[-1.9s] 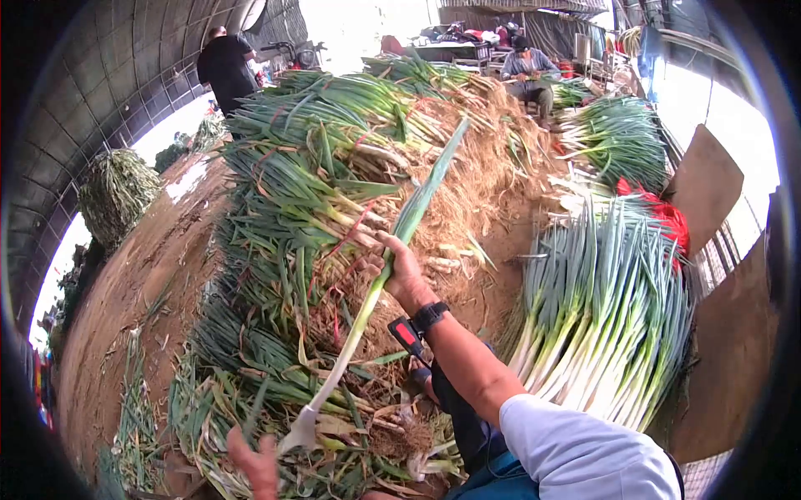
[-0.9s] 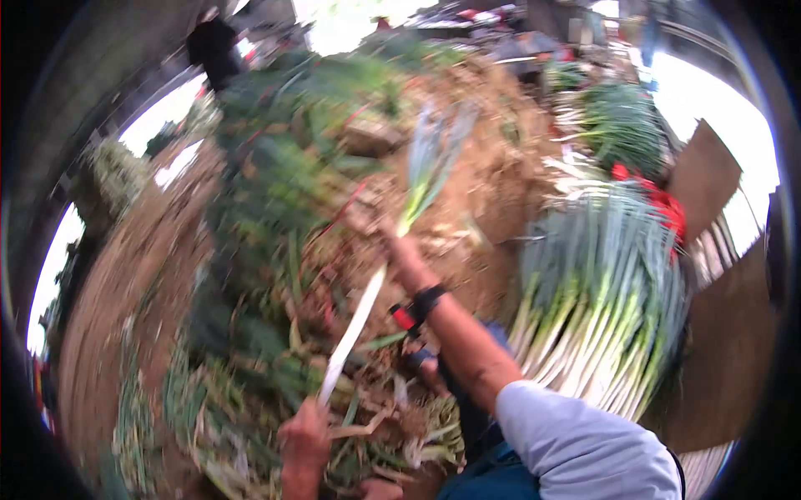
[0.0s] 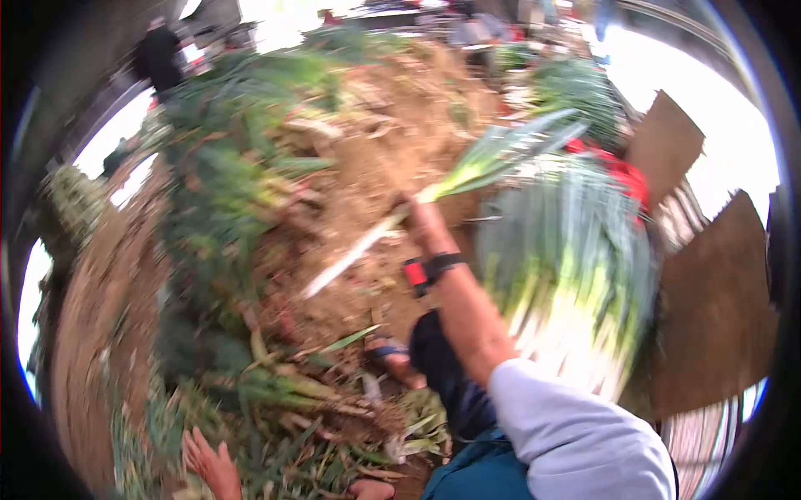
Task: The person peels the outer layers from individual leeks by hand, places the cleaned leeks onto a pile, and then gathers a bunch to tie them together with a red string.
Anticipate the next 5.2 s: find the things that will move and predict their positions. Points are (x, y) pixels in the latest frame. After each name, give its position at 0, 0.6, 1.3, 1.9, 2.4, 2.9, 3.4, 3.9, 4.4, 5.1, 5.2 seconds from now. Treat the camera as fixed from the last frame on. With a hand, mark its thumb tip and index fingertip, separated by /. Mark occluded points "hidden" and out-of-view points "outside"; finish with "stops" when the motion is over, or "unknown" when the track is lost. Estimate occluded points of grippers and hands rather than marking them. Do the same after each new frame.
leek with long white stalk: (423, 199) (633, 289) (615, 318) hidden hidden hidden hidden hidden hidden hidden hidden
leek with a bent green leaf: hidden hidden hidden hidden (280, 402) (260, 400) (239, 437) (209, 448) (231, 465) (221, 393) (227, 387)
left hand: (221, 451)/(190, 429) (316, 422)/(306, 406) (340, 423)/(327, 407) (296, 439)/(294, 441) (325, 406)/(330, 415) (301, 411)/(301, 408) (288, 446)/(273, 431) (241, 472)/(249, 458) (254, 475)/(266, 469) (255, 427)/(262, 419) (259, 423)/(267, 415)
right hand: (400, 190)/(398, 198) (628, 282)/(630, 283) (603, 329)/(607, 329) (451, 123)/(416, 121) (301, 281)/(303, 285) (276, 351)/(281, 349) (220, 433)/(229, 437) (209, 438)/(209, 431) (246, 415)/(249, 404) (213, 409)/(220, 407) (221, 408)/(227, 407)

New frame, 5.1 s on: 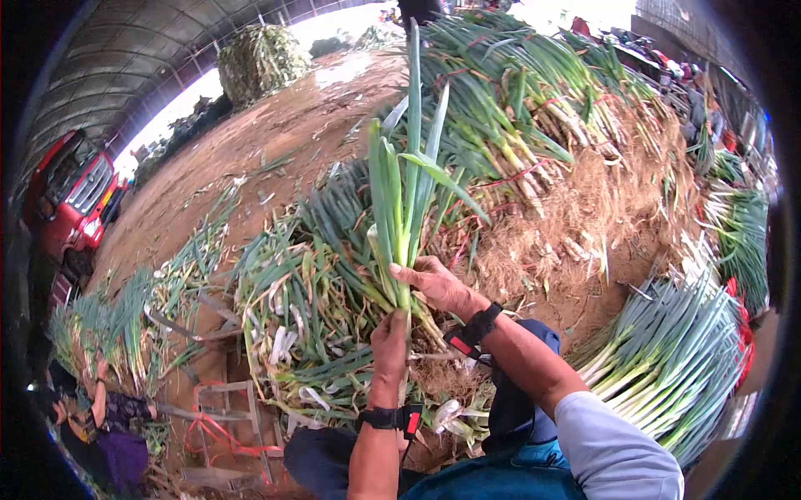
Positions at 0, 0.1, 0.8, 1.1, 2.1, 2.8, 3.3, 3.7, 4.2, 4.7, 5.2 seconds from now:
leek with a bent green leaf: (400, 265) (408, 265) (478, 221) (473, 223) (448, 268) (451, 251) (463, 264) (466, 243) (486, 250) (480, 253) (484, 246)
left hand: (399, 312)/(407, 311) (400, 312)/(411, 311) (351, 327)/(334, 324) (448, 285)/(439, 273) (433, 313)/(433, 307) (443, 314)/(427, 295) (434, 302)/(435, 304) (450, 300)/(441, 292) (458, 303)/(453, 295) (461, 306)/(450, 300) (447, 312)/(440, 306)
right hand: (394, 270)/(390, 276) (403, 275)/(397, 280) (491, 203)/(474, 205) (470, 220)/(461, 227) (442, 268)/(438, 266) (456, 254)/(445, 246) (462, 243)/(451, 248) (478, 250)/(470, 253) (479, 246)/(470, 242) (470, 245)/(466, 249) (474, 235)/(470, 238)

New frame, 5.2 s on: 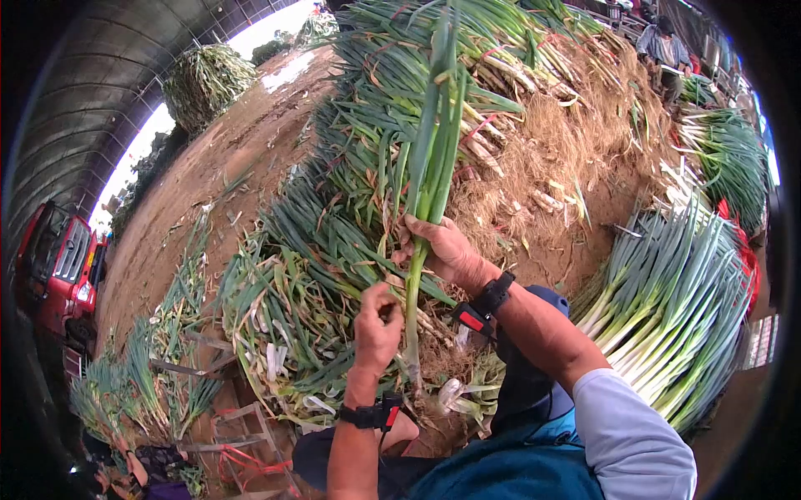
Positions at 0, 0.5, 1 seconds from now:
leek with a bent green leaf: (424, 227) (421, 233) (450, 194)
left hand: (402, 305)/(394, 300) (391, 301)/(384, 301) (411, 315)/(365, 276)
right hand: (408, 220)/(406, 223) (408, 221)/(403, 223) (432, 194)/(426, 194)

